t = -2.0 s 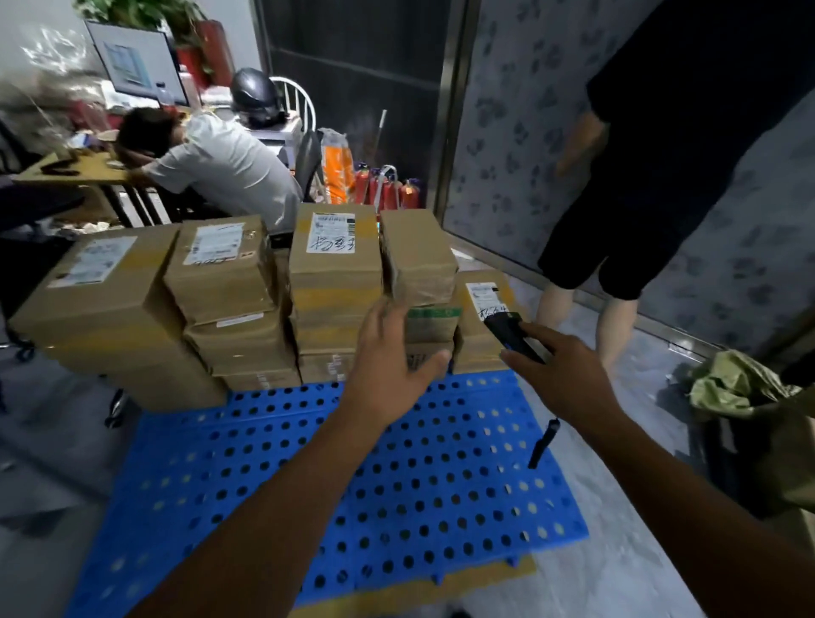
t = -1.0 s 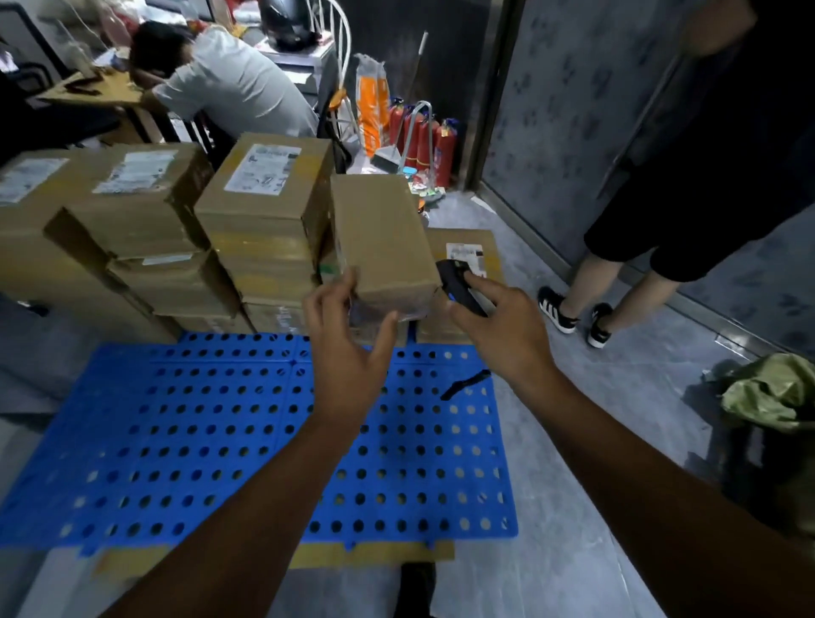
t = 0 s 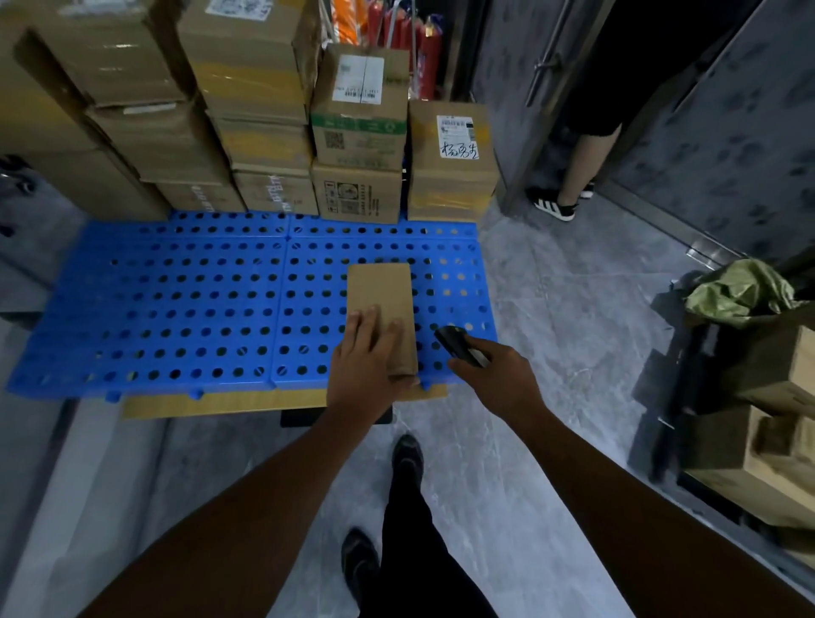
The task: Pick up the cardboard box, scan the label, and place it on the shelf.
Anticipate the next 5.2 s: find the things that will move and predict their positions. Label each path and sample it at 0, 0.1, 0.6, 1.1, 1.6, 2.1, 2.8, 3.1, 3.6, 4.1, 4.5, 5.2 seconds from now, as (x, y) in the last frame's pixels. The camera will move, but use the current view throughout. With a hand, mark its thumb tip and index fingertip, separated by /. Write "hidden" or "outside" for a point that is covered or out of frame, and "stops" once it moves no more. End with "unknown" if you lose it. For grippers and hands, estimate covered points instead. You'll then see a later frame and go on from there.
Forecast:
black handheld barcode scanner: (458, 345) (458, 342) (420, 343) (407, 332) (379, 317) (344, 319) (434, 336) (433, 381) outside hidden hidden hidden
small narrow cardboard box: (382, 319) (375, 318) (331, 307) (289, 315) (283, 312) (256, 327) (300, 349) (319, 439) hidden hidden hidden hidden
left hand: (418, 378)/(395, 321) (412, 374)/(382, 319) (370, 370)/(341, 317) (340, 363)/(300, 306) (316, 365)/(272, 324) (320, 377)/(259, 335) (356, 389)/(298, 353) (388, 460)/(306, 449) outside unknown
right hand: (451, 358)/(466, 332) (451, 355)/(465, 328) (414, 357)/(426, 328) (402, 349)/(412, 319) (374, 333)/(376, 304) (341, 337)/(334, 290) (442, 356)/(414, 312) (430, 403)/(411, 370) outside unknown

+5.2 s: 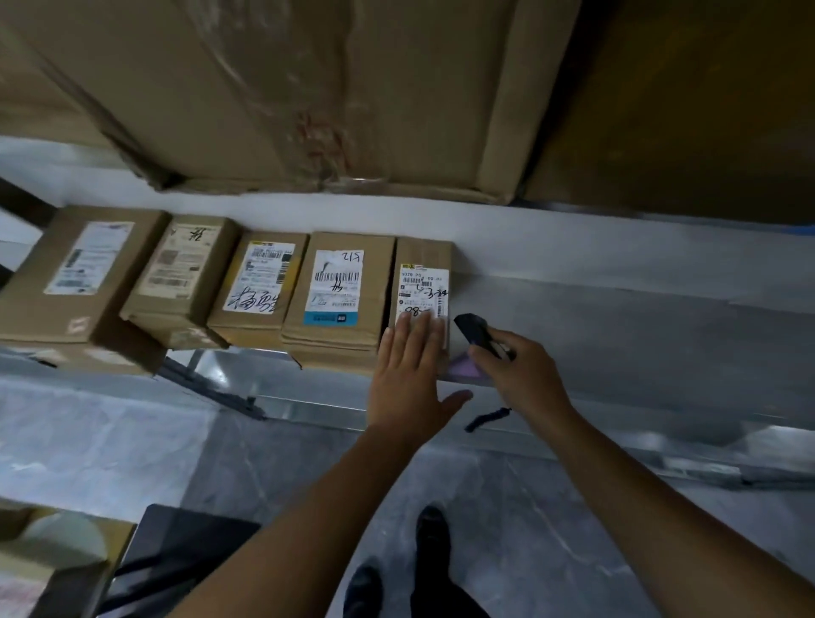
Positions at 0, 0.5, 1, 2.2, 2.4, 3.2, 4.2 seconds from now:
black handheld barcode scanner: (481, 336) (669, 534) outside hidden hidden hidden hidden
left hand: (471, 389)/(433, 315) (574, 500)/(567, 399) outside unknown
right hand: (473, 346)/(472, 334) (654, 544)/(677, 507) outside unknown

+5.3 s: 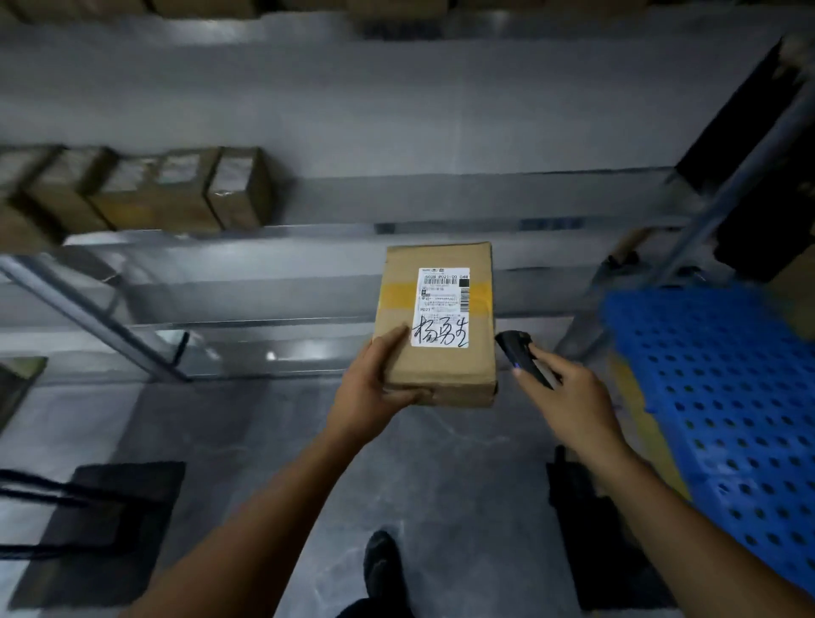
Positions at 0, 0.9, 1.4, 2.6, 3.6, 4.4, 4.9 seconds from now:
black handheld barcode scanner: (525, 357) (347, 189) (337, 177) outside outside outside outside
wide cardboard box with yellow tape: (438, 321) (295, 190) (288, 178) hidden hidden hidden hidden
left hand: (428, 397)/(406, 327) (291, 218)/(265, 179) (306, 207)/(278, 170) outside outside outside (773, 539)/(810, 475)
right hand: (514, 368)/(528, 342) (339, 191)/(347, 183) (330, 180)/(338, 170) outside outside outside outside

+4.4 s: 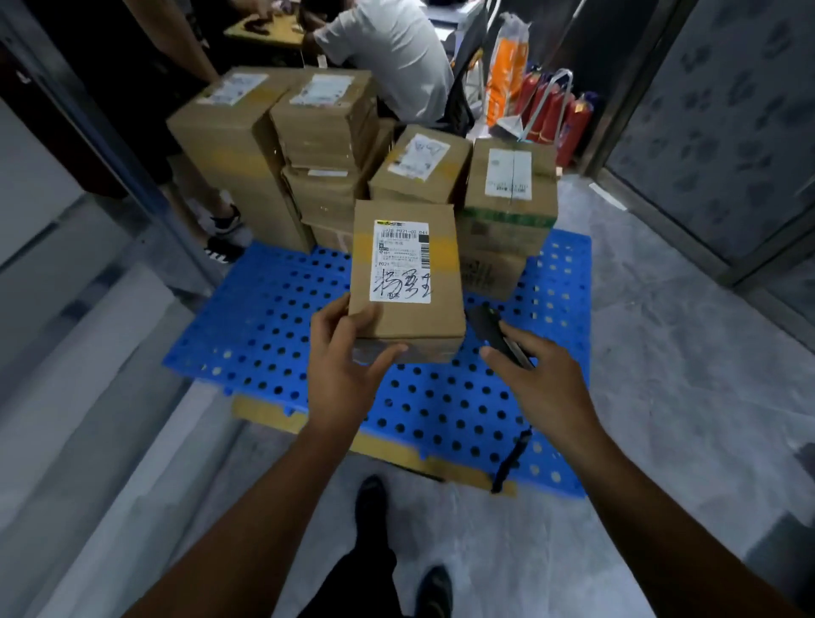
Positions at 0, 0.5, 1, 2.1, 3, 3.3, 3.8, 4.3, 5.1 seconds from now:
black handheld barcode scanner: (499, 338) (460, 400) (440, 374) (289, 415) outside outside outside (51, 524) (549, 320)
cardboard box with yellow tape and yellow-topped label: (407, 278) (388, 368) (381, 353) (179, 466) outside outside outside outside outside
left hand: (399, 347)/(372, 312) (397, 442)/(367, 381) (400, 428)/(374, 369) (240, 526)/(159, 508) outside outside outside outside (446, 318)/(418, 260)
right hand: (483, 352)/(499, 319) (452, 415)/(459, 386) (432, 390)/(441, 351) (282, 429)/(283, 400) outside outside outside (19, 552)/(58, 504) (537, 328)/(551, 309)

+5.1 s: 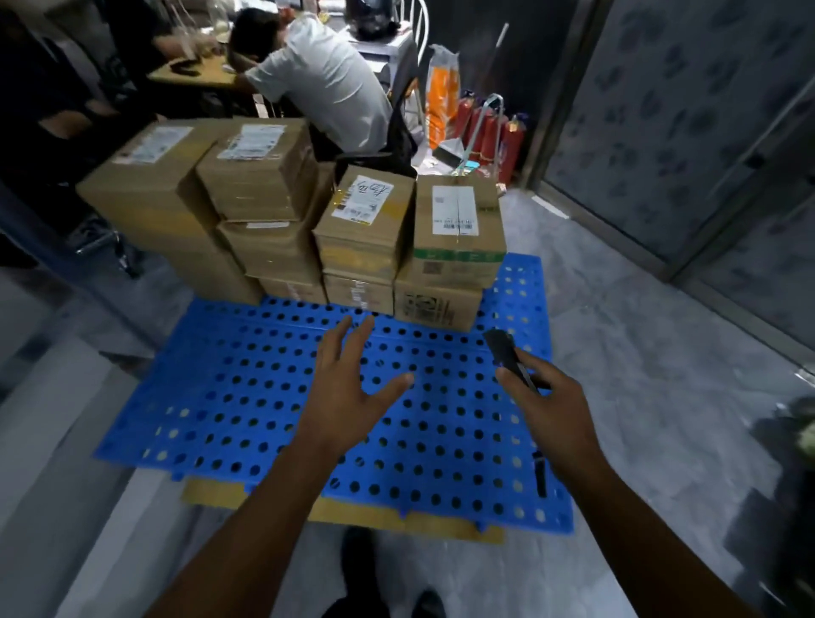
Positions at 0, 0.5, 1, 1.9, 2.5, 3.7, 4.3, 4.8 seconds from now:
black handheld barcode scanner: (512, 359) (528, 260) (568, 337) (537, 500) (559, 535) (234, 523) outside outside
cardboard box with green stripe: (457, 229) (458, 203) (502, 279) (462, 475) (454, 478) outside outside outside
left hand: (408, 373)/(371, 313) (462, 258)/(429, 216) (481, 347)/(453, 302) (468, 539)/(432, 466) (470, 537)/(436, 471) outside outside outside
right hand: (501, 371)/(513, 347) (521, 265)/(536, 258) (563, 347)/(569, 328) (537, 526)/(533, 486) (562, 567)/(553, 510) (220, 551)/(228, 501) outside outside

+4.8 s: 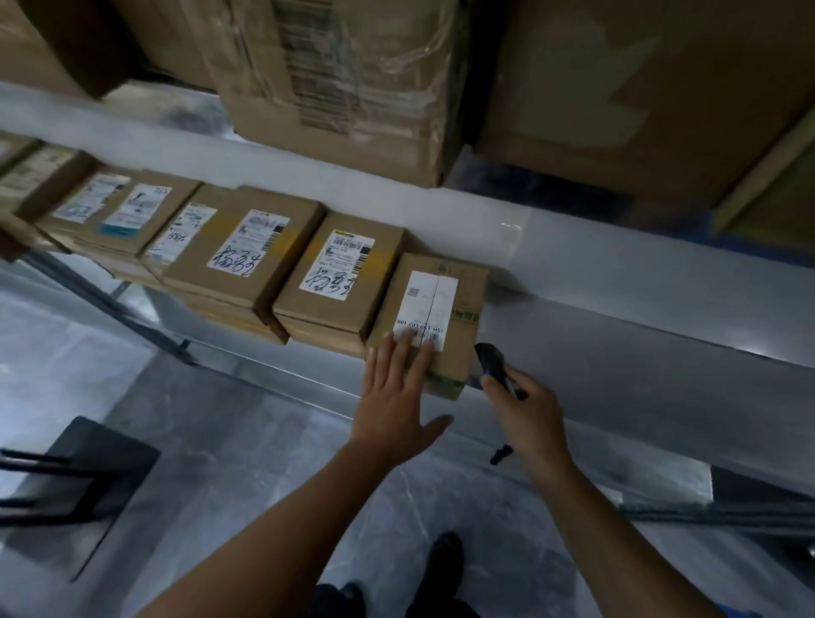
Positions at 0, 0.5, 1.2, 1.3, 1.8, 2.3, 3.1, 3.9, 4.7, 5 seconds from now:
black handheld barcode scanner: (498, 371) (504, 379) outside outside hidden hidden hidden outside (645, 563) (638, 449)
cardboard box with green stripe: (430, 321) (436, 304) (429, 307) stops
cardboard box with black print: outside outside outside outside outside outside outside outside (551, 408) (539, 348)
left hand: (455, 414)/(426, 339) (459, 411)/(431, 318) outside outside unknown
right hand: (487, 375)/(494, 360) (492, 387)/(509, 364) outside outside unknown

